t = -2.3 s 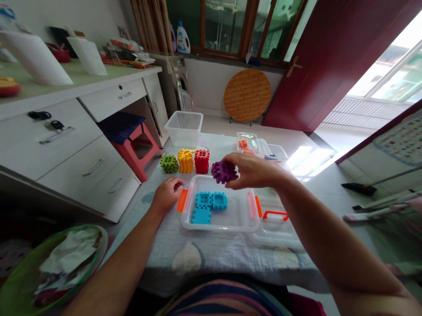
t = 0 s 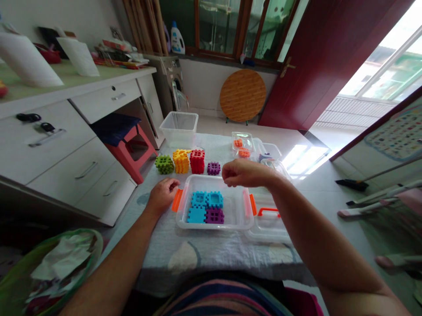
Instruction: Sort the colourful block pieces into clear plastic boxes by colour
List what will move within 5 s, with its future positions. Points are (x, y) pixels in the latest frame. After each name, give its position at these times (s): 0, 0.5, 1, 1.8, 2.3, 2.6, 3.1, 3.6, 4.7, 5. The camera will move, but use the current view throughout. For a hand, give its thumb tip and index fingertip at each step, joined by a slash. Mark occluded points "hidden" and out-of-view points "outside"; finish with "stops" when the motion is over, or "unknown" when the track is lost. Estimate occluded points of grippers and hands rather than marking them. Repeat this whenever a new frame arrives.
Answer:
purple block piece with holes: (214, 167) (213, 166) (212, 167) (222, 158) (226, 202) (224, 201) hidden hidden hidden (231, 199)
right hand: (229, 183)/(225, 185) (216, 177)/(214, 163) (214, 175)/(214, 166) (222, 169)/(221, 159) (231, 207)/(229, 197) (229, 201)/(227, 196) (229, 200)/(227, 198) (230, 198)/(230, 197) (223, 197)/(221, 196) (236, 186)/(230, 190)

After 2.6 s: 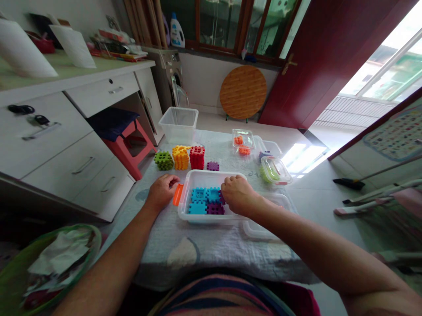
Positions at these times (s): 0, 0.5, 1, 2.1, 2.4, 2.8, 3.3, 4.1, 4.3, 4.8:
solid purple block piece: (212, 166) (212, 166) (212, 166) (212, 166) (212, 166) (212, 166) (211, 166) (227, 181) (230, 199) (229, 207)
right hand: (229, 198)/(226, 193) (229, 197)/(227, 195) (230, 195)/(230, 194) (223, 194)/(221, 193) (236, 183)/(230, 187) (226, 183)/(221, 188) (213, 173)/(213, 164) (228, 191)/(224, 177) (234, 210)/(230, 196) (235, 217)/(233, 204)

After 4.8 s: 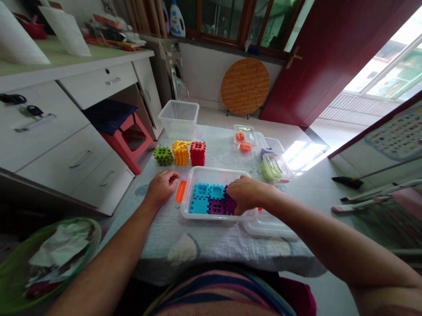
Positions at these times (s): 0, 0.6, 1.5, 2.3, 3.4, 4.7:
clear box with orange latches: (217, 197) (217, 197) (217, 197) (217, 197) (217, 197) (218, 205)
clear lid with orange handle: (270, 218) (270, 218) (277, 214) (250, 194) (223, 196) (224, 195)
left hand: (176, 181)/(180, 179) (177, 181)/(179, 178) (177, 181)/(179, 179) (177, 181)/(179, 179) (183, 181)/(177, 170) (191, 191)/(186, 175)
right hand: (236, 214)/(233, 201) (254, 184)/(246, 180) (284, 208)/(279, 208) (257, 184)/(249, 185) (246, 182)/(244, 171) (246, 202)/(252, 181)

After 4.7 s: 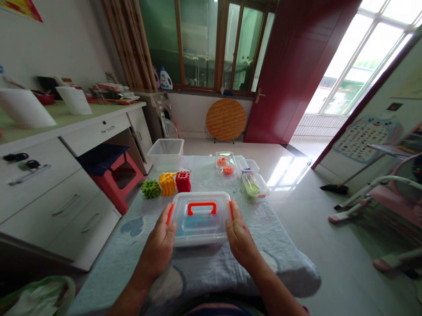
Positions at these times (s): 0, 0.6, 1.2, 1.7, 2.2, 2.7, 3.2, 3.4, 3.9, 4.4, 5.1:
clear box with orange latches: (201, 228) (203, 225) (209, 220) (219, 200) (207, 165) (202, 164) stops
clear lid with orange handle: (202, 216) (203, 214) (211, 210) (220, 188) (207, 156) (201, 156) stops
left hand: (174, 218)/(170, 204) (174, 214)/(173, 204) (177, 195)/(184, 196) (188, 203)/(191, 201) (187, 206)/(191, 204) (188, 204)/(191, 203) (188, 204)/(191, 203) (188, 205)/(192, 205) (172, 171)/(177, 167) (163, 158)/(167, 153) (160, 154)/(163, 156)
right hand: (225, 220)/(230, 200) (231, 208)/(231, 212) (237, 208)/(230, 207) (245, 196)/(242, 193) (219, 170)/(217, 167) (206, 171)/(206, 167) (205, 172)/(205, 169) (206, 182)/(204, 178) (206, 191)/(202, 190) (206, 192)/(202, 190) (200, 192)/(200, 186)

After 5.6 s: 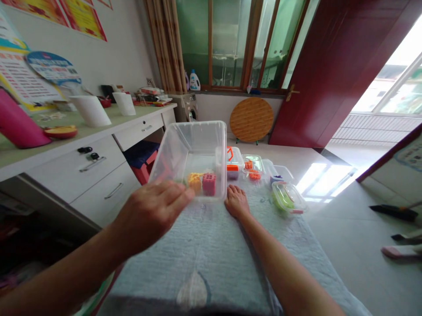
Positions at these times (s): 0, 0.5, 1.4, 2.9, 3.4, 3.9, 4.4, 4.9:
clear lidless plastic tub: (193, 162) (225, 225) (226, 214) (230, 218) (229, 219) (226, 221) stops
left hand: (184, 201)/(195, 198) (230, 269)/(239, 265) (201, 202)/(198, 193) (192, 212)/(196, 202) (198, 215)/(198, 203) (195, 219)/(192, 206) (189, 193)/(189, 182) (207, 189)/(214, 175)
right hand: (226, 197)/(224, 191) (243, 190)/(240, 193) (262, 201)/(244, 193) unknown

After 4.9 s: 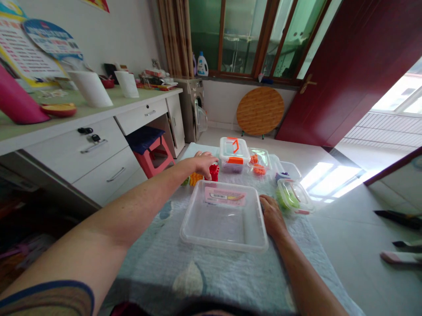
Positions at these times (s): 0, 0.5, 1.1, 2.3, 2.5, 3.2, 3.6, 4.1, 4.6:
red block piece: (213, 169) (215, 168) (215, 165) (218, 165) (223, 162) hidden hidden (237, 220) (239, 217)
left hand: (209, 181)/(217, 167) (210, 181)/(213, 174) (211, 176)/(213, 170) (214, 174)/(215, 167) (219, 172)/(222, 165) unknown

